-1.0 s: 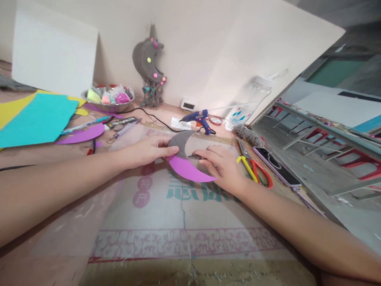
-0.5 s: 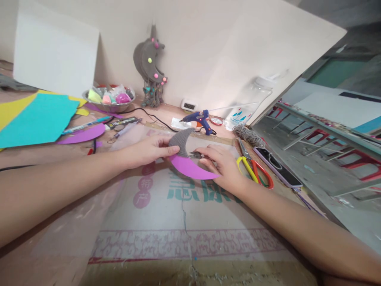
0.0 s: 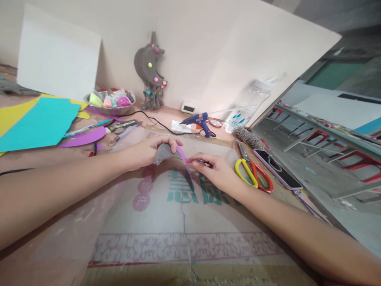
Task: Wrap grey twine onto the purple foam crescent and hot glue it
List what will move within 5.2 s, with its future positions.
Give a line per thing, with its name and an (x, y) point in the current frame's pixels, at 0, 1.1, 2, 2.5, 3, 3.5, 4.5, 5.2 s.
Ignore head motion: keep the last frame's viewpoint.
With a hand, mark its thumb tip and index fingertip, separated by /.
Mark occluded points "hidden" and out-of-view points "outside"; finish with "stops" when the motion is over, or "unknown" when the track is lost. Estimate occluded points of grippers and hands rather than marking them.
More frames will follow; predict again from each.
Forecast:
purple foam crescent partly wrapped in grey twine: (178, 154) (186, 152) (187, 163) (186, 164) (183, 166) (183, 168) stops
small metal thread snips: (204, 163) (202, 167) (204, 162) (203, 162) (196, 162) (193, 168) (190, 169) (195, 166)
left hand: (174, 158)/(173, 155) (182, 153)/(170, 163) (183, 163)/(174, 169) (180, 158)/(175, 168) (180, 156)/(169, 167) stops
right hand: (191, 163)/(188, 164) (187, 165)/(190, 171) (191, 160)/(202, 173) (189, 163)/(199, 174) (199, 168)/(197, 159) (191, 172)/(191, 163) (189, 174)/(192, 166) (192, 171)/(193, 163)

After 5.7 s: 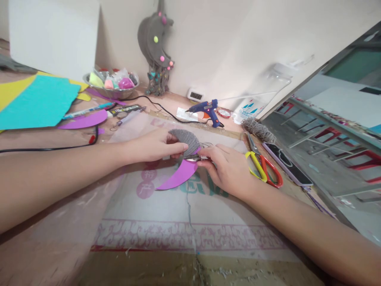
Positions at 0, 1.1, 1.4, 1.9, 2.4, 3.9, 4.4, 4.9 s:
purple foam crescent partly wrapped in grey twine: (188, 158) (188, 158) (188, 158) (187, 158) (191, 155) (196, 152) (187, 154) (184, 157)
small metal thread snips: (198, 159) (199, 159) (197, 159) (196, 160) (212, 156) (217, 150) (206, 151) (191, 160)
left hand: (188, 147)/(176, 158) (188, 147)/(176, 158) (188, 148)/(176, 159) (188, 149)/(176, 159) (189, 143)/(176, 156) (188, 149)/(183, 157) (182, 143)/(172, 151) (178, 146)/(170, 151)
right hand: (197, 162)/(200, 155) (198, 163)/(200, 154) (196, 164)/(199, 156) (196, 166)/(200, 159) (199, 161)/(203, 155) (201, 151)/(204, 161) (203, 158)/(201, 149) (194, 164)/(193, 154)

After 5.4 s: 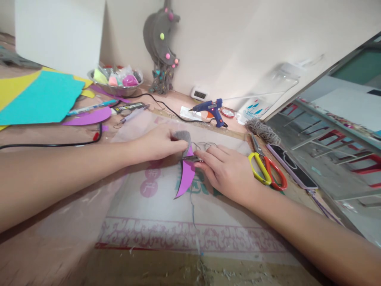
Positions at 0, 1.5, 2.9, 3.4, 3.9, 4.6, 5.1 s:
purple foam crescent partly wrapped in grey twine: (188, 156) (199, 152) (201, 149) (199, 150) (200, 153) (199, 158) (199, 162)
small metal thread snips: (193, 159) (217, 152) (219, 151) (217, 154) (218, 150) (225, 144) (214, 153)
left hand: (182, 147)/(175, 152) (195, 141)/(182, 152) (194, 150)/(189, 154) (194, 149)/(185, 155) (194, 146)/(200, 137) (201, 142)/(190, 154) (197, 147)/(186, 155)
right hand: (196, 165)/(196, 154) (203, 152)/(205, 162) (204, 151)/(207, 161) (202, 153)/(207, 163) (204, 151)/(208, 162) (211, 147)/(207, 155) (203, 159)/(204, 164)

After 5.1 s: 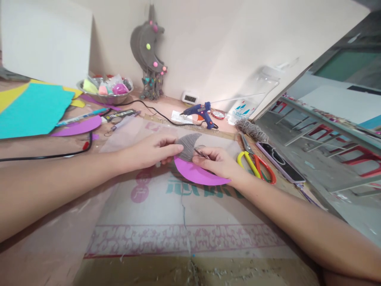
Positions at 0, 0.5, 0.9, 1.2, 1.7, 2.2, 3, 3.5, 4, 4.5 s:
purple foam crescent partly wrapped in grey twine: (188, 164) (188, 164) (189, 162) (188, 161) (187, 163) (186, 158) stops
left hand: (185, 149)/(175, 158) (186, 154)/(176, 161) (180, 159)/(176, 166) (179, 158)/(176, 166) (185, 150)/(168, 160) (183, 145)/(170, 158) stops
right hand: (191, 160)/(194, 166) (191, 161)/(196, 165) (195, 160)/(202, 165) (198, 160)/(197, 162) (197, 162)/(196, 166) (199, 160)/(196, 151) (197, 160)/(199, 156) (198, 159)/(199, 154) (196, 161)/(198, 156) (197, 161)/(198, 157)

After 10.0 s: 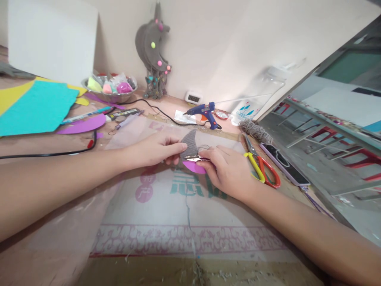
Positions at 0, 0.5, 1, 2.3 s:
small metal thread snips: (197, 159) (205, 158) (196, 160) (196, 160)

